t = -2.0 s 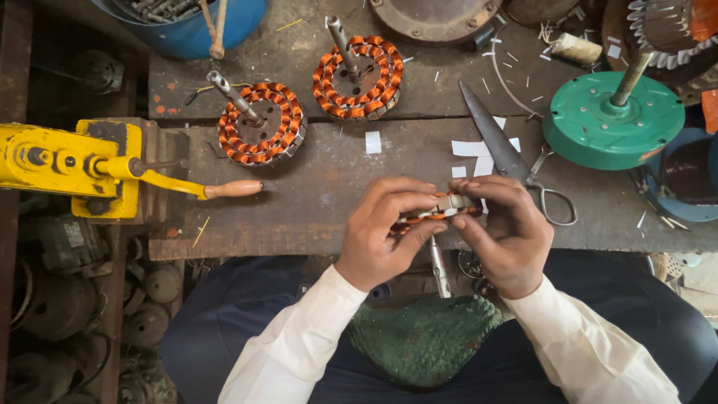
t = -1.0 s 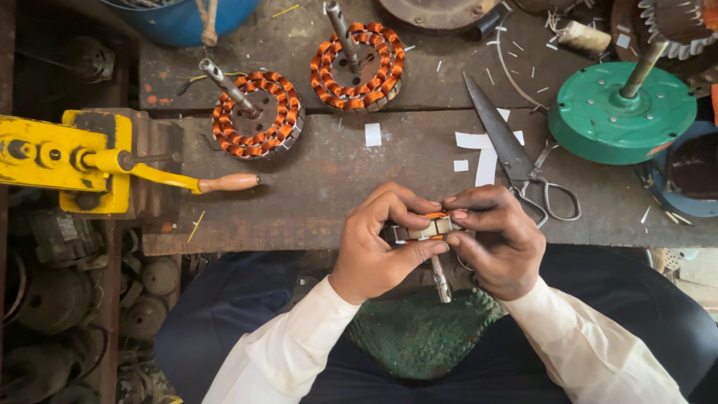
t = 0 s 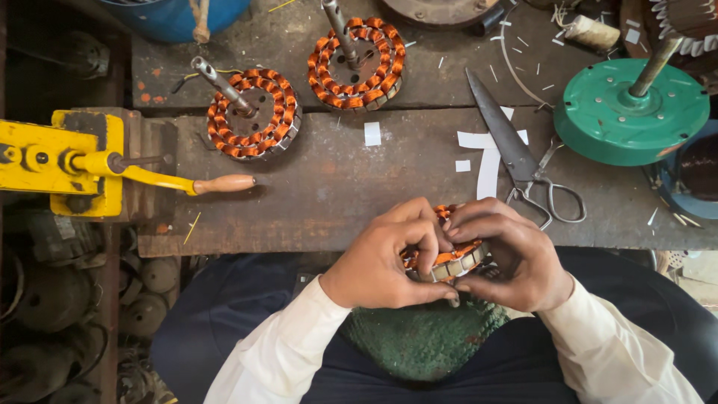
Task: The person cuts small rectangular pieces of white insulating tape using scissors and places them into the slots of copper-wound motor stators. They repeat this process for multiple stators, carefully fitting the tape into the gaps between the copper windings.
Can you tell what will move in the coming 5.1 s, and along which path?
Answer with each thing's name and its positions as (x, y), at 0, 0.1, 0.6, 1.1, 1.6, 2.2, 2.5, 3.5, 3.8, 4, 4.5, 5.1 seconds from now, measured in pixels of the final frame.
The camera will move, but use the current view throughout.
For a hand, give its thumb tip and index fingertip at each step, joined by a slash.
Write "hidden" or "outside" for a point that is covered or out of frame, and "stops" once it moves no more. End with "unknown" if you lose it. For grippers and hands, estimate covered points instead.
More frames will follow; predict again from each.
copper-wound stator with shaft: (444, 249) (445, 249) (439, 250) (440, 250) (439, 250) (433, 236) (428, 238) (419, 213) (417, 213) (415, 215) (417, 203) (420, 202)
left hand: (450, 297)/(416, 269) (450, 299)/(415, 270) (443, 286)/(411, 261) (448, 297)/(416, 261) (450, 282)/(412, 260) (441, 267)/(419, 228) (435, 268)/(437, 223) (432, 234)/(425, 190) (431, 234)/(420, 188) (430, 236)/(417, 191) (422, 212)/(412, 201) (419, 213)/(420, 199)
right hand: (459, 286)/(457, 237) (461, 287)/(456, 242) (453, 278)/(454, 242) (451, 285)/(457, 235) (449, 282)/(463, 239) (445, 259)/(451, 205) (443, 258)/(454, 203) (446, 225)/(462, 222) (442, 224)/(458, 212) (445, 226)/(452, 218) (433, 211)/(444, 202) (442, 215)/(451, 203)

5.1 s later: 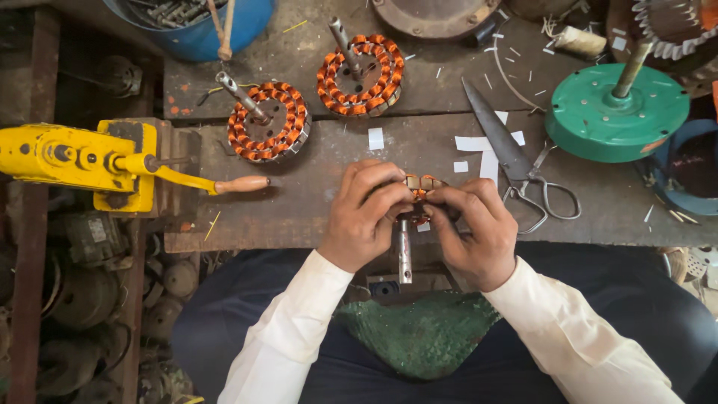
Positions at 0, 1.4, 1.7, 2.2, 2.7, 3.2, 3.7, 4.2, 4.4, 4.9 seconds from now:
copper-wound stator with shaft: (408, 193) (392, 184) (399, 191) (398, 192) (406, 192) (394, 186) (369, 180) stops
small white insulating tape piece: (460, 166) (456, 169) (456, 171) (455, 174) (447, 183) (439, 191) (461, 171) (459, 172) (461, 180) (446, 237)
left hand: (409, 204)/(407, 190) (392, 176)/(370, 162) (407, 191)/(381, 178) (409, 198)/(382, 183) (418, 205)/(395, 199) (402, 185)/(373, 175) (361, 158)/(336, 153) (337, 154)/(320, 148) (383, 204)/(383, 203) (441, 247)/(434, 236)
right hand: (430, 206)/(436, 194) (463, 173)/(464, 161) (463, 178)/(460, 170) (457, 178)/(454, 157) (439, 200)/(432, 187) (444, 197)/(449, 172) (466, 176)/(473, 162) (469, 185)/(473, 169) (467, 190)/(470, 174) (455, 245)/(463, 232)

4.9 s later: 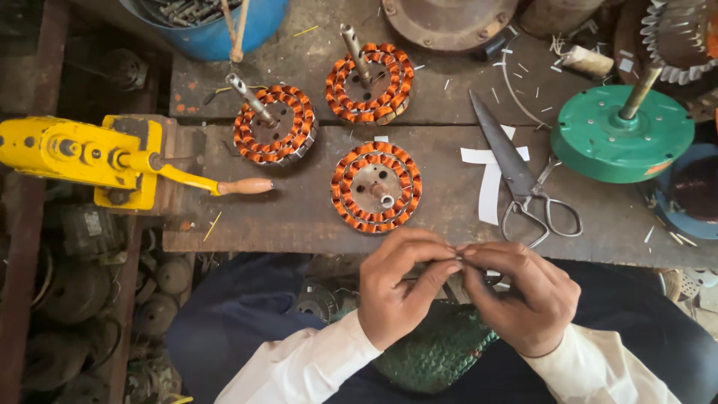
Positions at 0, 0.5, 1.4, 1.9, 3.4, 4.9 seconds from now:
copper-wound stator with shaft: (376, 186) (376, 186) (376, 186) (376, 186) (376, 186) (428, 230)
small white insulating tape piece: (459, 255) (444, 254) (441, 256) (452, 247) (446, 258) (459, 235)
left hand: (453, 265)/(447, 253) (434, 252)/(433, 247) (431, 256)/(430, 253) (441, 253)/(436, 236) (431, 251)/(428, 247) (423, 241)/(436, 207)
right hand: (467, 263)/(477, 251) (454, 263)/(457, 249) (446, 264)/(455, 252) (458, 256)/(464, 243) (444, 266)/(456, 248) (467, 241)/(471, 238)

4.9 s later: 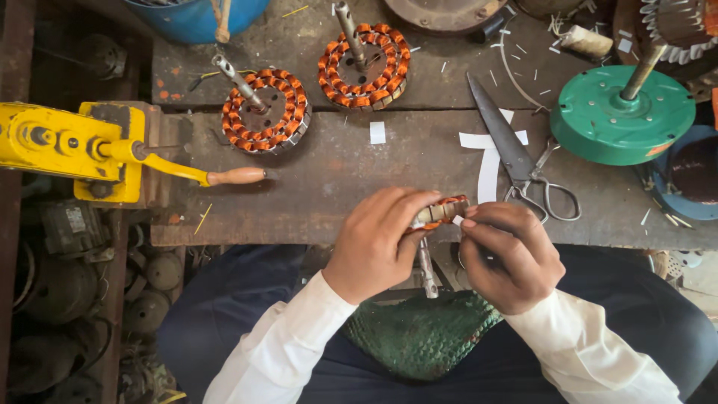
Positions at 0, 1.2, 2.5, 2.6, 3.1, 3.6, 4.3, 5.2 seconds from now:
small white insulating tape piece: (458, 221) (450, 229) (450, 232) (450, 232) (454, 231) (455, 230) (455, 228) (444, 225)
left hand: (420, 228)/(435, 192) (422, 234)/(433, 197) (419, 235)/(440, 197) (418, 237)/(439, 196) (420, 236)/(441, 195) (443, 237)/(449, 237) (437, 239)/(444, 229) (421, 231)/(434, 221)
right hand: (466, 227)/(471, 224) (462, 235)/(465, 228) (459, 244)/(461, 239) (459, 243)/(458, 240) (464, 242)/(466, 235) (460, 241)/(466, 234) (461, 237)/(468, 233) (461, 237)/(459, 219)

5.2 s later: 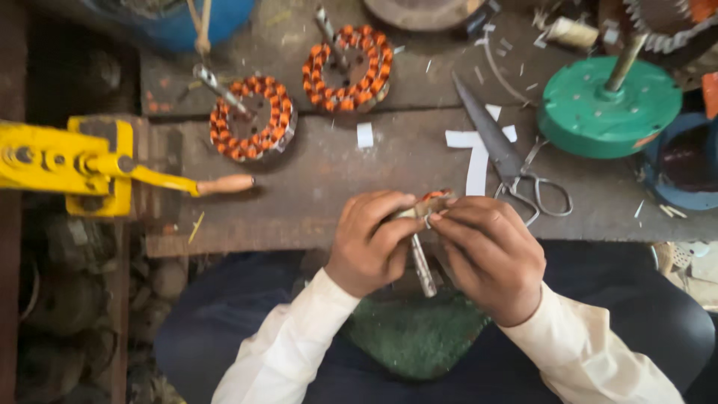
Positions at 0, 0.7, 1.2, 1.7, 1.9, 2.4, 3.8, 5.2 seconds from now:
copper-wound stator with shaft: (417, 211) (412, 205) (415, 206) (413, 222) (411, 228) (411, 234) (404, 214) (410, 198)
left hand: (407, 228)/(417, 217) (419, 223)/(402, 215) (420, 220)/(403, 211) (425, 231)/(401, 202) (422, 246)/(418, 213) (424, 269)/(421, 236) (412, 248)/(410, 200) (417, 214)/(410, 177)
right hand: (445, 233)/(441, 215) (427, 223)/(438, 205) (427, 217)/(443, 208) (430, 230)/(449, 218) (424, 237)/(447, 224) (426, 253)/(441, 220) (412, 232)/(421, 198) (432, 217)/(432, 185)

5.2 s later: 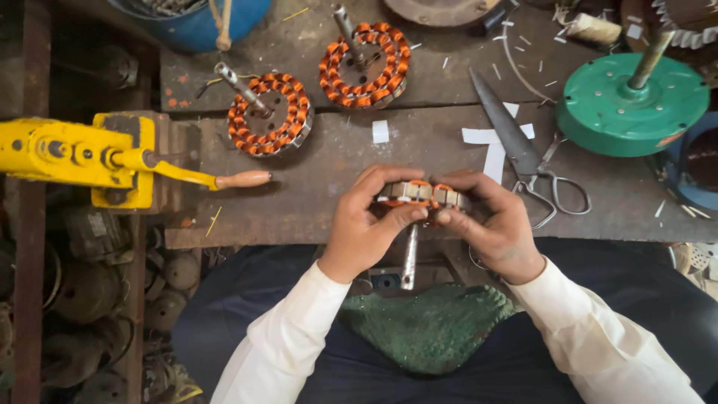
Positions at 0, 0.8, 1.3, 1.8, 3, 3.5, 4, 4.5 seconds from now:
copper-wound stator with shaft: (420, 196) (418, 204) (417, 203) (416, 196) (420, 198) (413, 194) (393, 175) (388, 169)
left hand: (426, 211)/(419, 176) (430, 218)/(431, 181) (428, 220)/(420, 169) (421, 206)/(412, 195) (416, 207)/(415, 197) (403, 189)/(395, 179) (370, 157)/(360, 149) (364, 148)/(355, 136)
right hand: (441, 216)/(441, 184) (439, 216)/(446, 204) (436, 215)/(443, 209) (432, 217)/(437, 206) (434, 216)/(439, 205) (435, 218)/(433, 194) (444, 231)/(438, 214) (478, 158)/(480, 127)

